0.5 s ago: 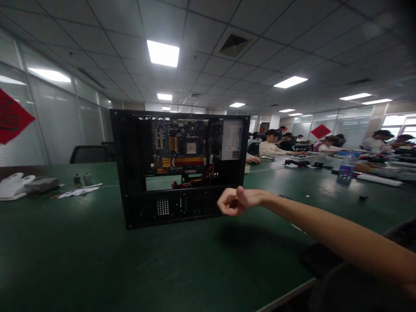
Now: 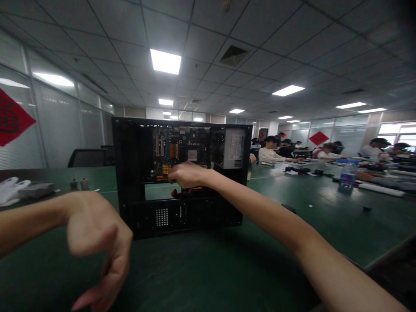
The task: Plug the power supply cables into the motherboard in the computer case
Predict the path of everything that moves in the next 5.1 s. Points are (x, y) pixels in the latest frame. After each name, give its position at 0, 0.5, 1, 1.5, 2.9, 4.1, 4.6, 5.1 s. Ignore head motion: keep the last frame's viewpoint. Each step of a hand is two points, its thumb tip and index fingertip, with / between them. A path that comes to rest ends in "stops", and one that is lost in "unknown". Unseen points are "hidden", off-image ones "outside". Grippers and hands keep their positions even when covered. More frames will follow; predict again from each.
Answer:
multicolored power cable bundle: (194, 192) (199, 175) (200, 182) (202, 169) (197, 174) (195, 188) (192, 188) (191, 188)
right hand: (177, 181)/(174, 187) (161, 197)/(164, 189) (176, 177)/(179, 178) (189, 159)/(195, 164) (189, 155)/(194, 165) (201, 183)/(200, 181) (200, 188)/(200, 185) (199, 188)/(200, 186)

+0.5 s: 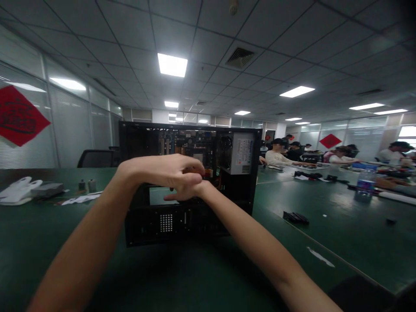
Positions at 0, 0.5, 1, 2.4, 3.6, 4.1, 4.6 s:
multicolored power cable bundle: (205, 180) (206, 188) (209, 175) (204, 180) (200, 193) (197, 192) (196, 193)
left hand: (204, 180)/(204, 176) (187, 163)/(188, 153) (199, 185)/(209, 164) (191, 173)/(202, 159) (192, 184)/(193, 189) (190, 186)/(196, 187) (189, 185)/(194, 185)
right hand: (165, 201)/(169, 192) (181, 181)/(184, 183) (195, 164)/(202, 169) (195, 159)/(200, 170) (206, 187)/(205, 185) (205, 193)/(205, 190) (204, 193)/(205, 190)

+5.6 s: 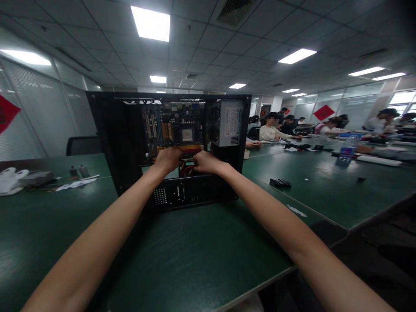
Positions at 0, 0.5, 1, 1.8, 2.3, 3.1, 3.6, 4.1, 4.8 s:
left hand: (181, 162)/(180, 160) (182, 162)/(178, 161) (182, 163)/(179, 163) (185, 161)/(183, 161) (183, 160)/(183, 163) (183, 161)/(182, 163) (182, 161)/(182, 163) (183, 160)/(182, 165) (177, 162)/(174, 169)
right hand: (195, 169)/(196, 167) (192, 164)/(191, 161) (193, 160)/(192, 160) (194, 163)/(194, 161) (195, 163)/(193, 161) (193, 161)/(194, 159) (197, 161)/(197, 162) (199, 160)/(197, 162) (202, 159)/(207, 163)

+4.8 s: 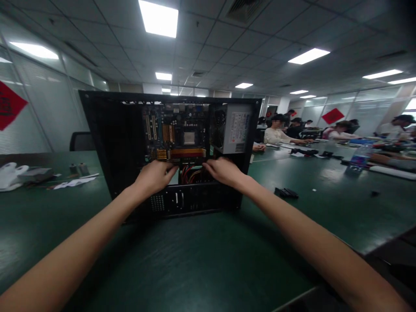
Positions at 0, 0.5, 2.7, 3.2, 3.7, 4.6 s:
black computer case: (176, 156) (179, 159) (132, 154) (134, 161) (153, 156) (168, 159)
left hand: (176, 168)/(174, 174) (180, 181)/(165, 190) unknown
right hand: (203, 165)/(208, 169) (228, 183)/(221, 181) (92, 210)/(97, 201) (94, 212)/(97, 200) (115, 223)/(126, 209) (203, 190)/(211, 189)

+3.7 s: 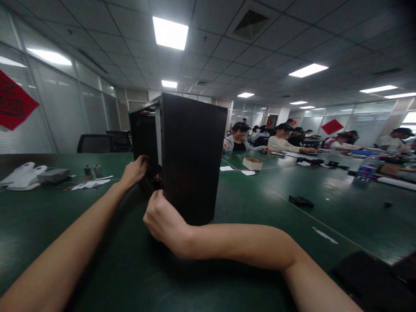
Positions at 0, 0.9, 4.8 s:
black computer case: (177, 159) (193, 162) (209, 167)
multicolored power cable bundle: (216, 178) (216, 178) (217, 155)
left hand: (149, 160)/(148, 157) (170, 193)/(163, 186) unknown
right hand: (145, 222)/(151, 210) (226, 194)/(232, 193) (213, 143)/(228, 156)

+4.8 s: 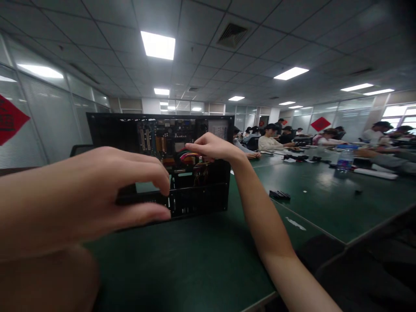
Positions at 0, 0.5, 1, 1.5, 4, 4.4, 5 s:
multicolored power cable bundle: (190, 158) (188, 162) (189, 167) (187, 164) (182, 178) stops
right hand: (183, 147)/(199, 158) (183, 162)/(195, 166) (182, 163)/(192, 171) (184, 155)/(178, 151) (185, 179)/(179, 177) (184, 177)/(180, 176) (185, 177)/(175, 175)

